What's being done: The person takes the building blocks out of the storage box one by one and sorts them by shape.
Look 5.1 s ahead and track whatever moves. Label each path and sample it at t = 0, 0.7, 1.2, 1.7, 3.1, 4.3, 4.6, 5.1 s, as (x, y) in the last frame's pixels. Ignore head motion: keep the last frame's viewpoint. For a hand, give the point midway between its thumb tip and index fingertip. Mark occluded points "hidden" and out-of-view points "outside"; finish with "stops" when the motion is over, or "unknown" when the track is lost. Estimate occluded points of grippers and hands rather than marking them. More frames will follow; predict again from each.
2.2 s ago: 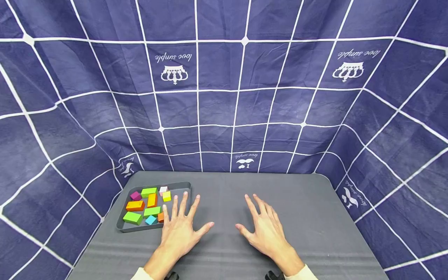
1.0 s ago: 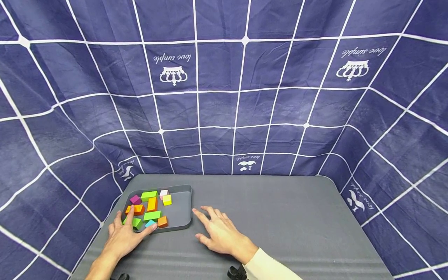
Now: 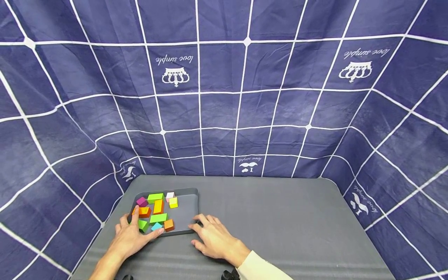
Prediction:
gray storage tray: (162, 213) (179, 218) (195, 223) (210, 225) (229, 225) stops
yellow cube: (173, 202) (188, 207) (203, 212) (217, 213) (235, 213) (238, 213) (243, 207) (260, 200)
pale pink cube: (170, 196) (185, 200) (198, 205) (212, 206) (230, 207) stops
orange cube: (169, 226) (184, 231) (200, 237) (216, 239) (235, 239) stops
light blue cube: (157, 227) (172, 234) (188, 240) (204, 242) (223, 242) stops
left hand: (143, 220) (154, 225) (166, 229) (182, 230) (201, 229) stops
right hand: (186, 238) (205, 242) (223, 245) (238, 243) (233, 215) (234, 216) (241, 210) (258, 203)

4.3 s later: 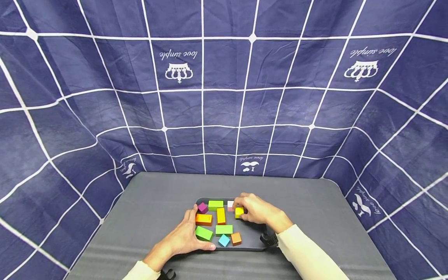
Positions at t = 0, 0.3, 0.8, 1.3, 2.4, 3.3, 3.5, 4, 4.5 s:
yellow cube: (239, 212) (245, 206) (262, 199) (272, 204) hidden (272, 205) stops
right hand: (235, 215) (242, 209) (260, 202) (270, 207) (247, 202) (226, 212) (226, 212) (228, 215) (231, 216)

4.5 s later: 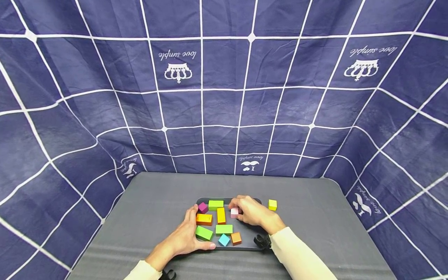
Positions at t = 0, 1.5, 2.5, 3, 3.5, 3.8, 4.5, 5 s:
pale pink cube: (234, 212) (256, 204) (275, 200) (282, 201) (281, 206) stops
right hand: (231, 215) (254, 207) (273, 202) (281, 204) (281, 210) (281, 210) (275, 201) (263, 207)

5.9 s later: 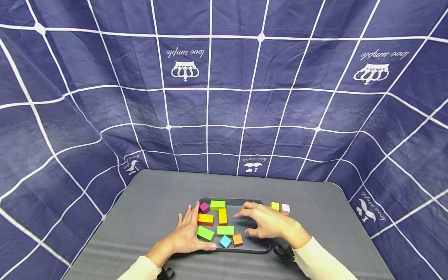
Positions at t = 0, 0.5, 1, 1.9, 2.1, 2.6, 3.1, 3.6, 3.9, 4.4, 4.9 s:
orange cube: (237, 240) (237, 240) (238, 240) (239, 240) (239, 239) (242, 233) (249, 224) (257, 217) (261, 214) (273, 208) (284, 205)
right hand: (238, 228) (233, 242) (233, 247) (235, 245) (235, 244) (239, 238) (246, 227) (255, 220) (260, 216) (271, 210) (283, 208)

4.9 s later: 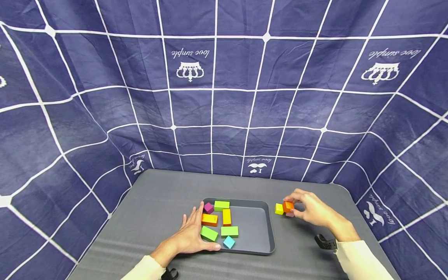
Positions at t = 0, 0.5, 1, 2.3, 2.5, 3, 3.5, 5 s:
orange cube: (288, 207) (297, 207) (301, 209) (302, 213) stops
right hand: (287, 209) (296, 209) (301, 211) (299, 216) (299, 215) (295, 212) (283, 216) (238, 235)

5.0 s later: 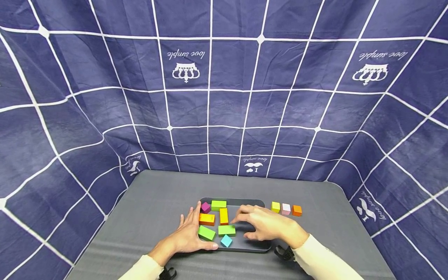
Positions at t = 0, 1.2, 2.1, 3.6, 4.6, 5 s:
light blue cube: (226, 241) (226, 242) (227, 241) (260, 219) (289, 207) (299, 203)
right hand: (235, 234) (222, 248) (225, 246) (259, 223) (289, 211) (299, 208)

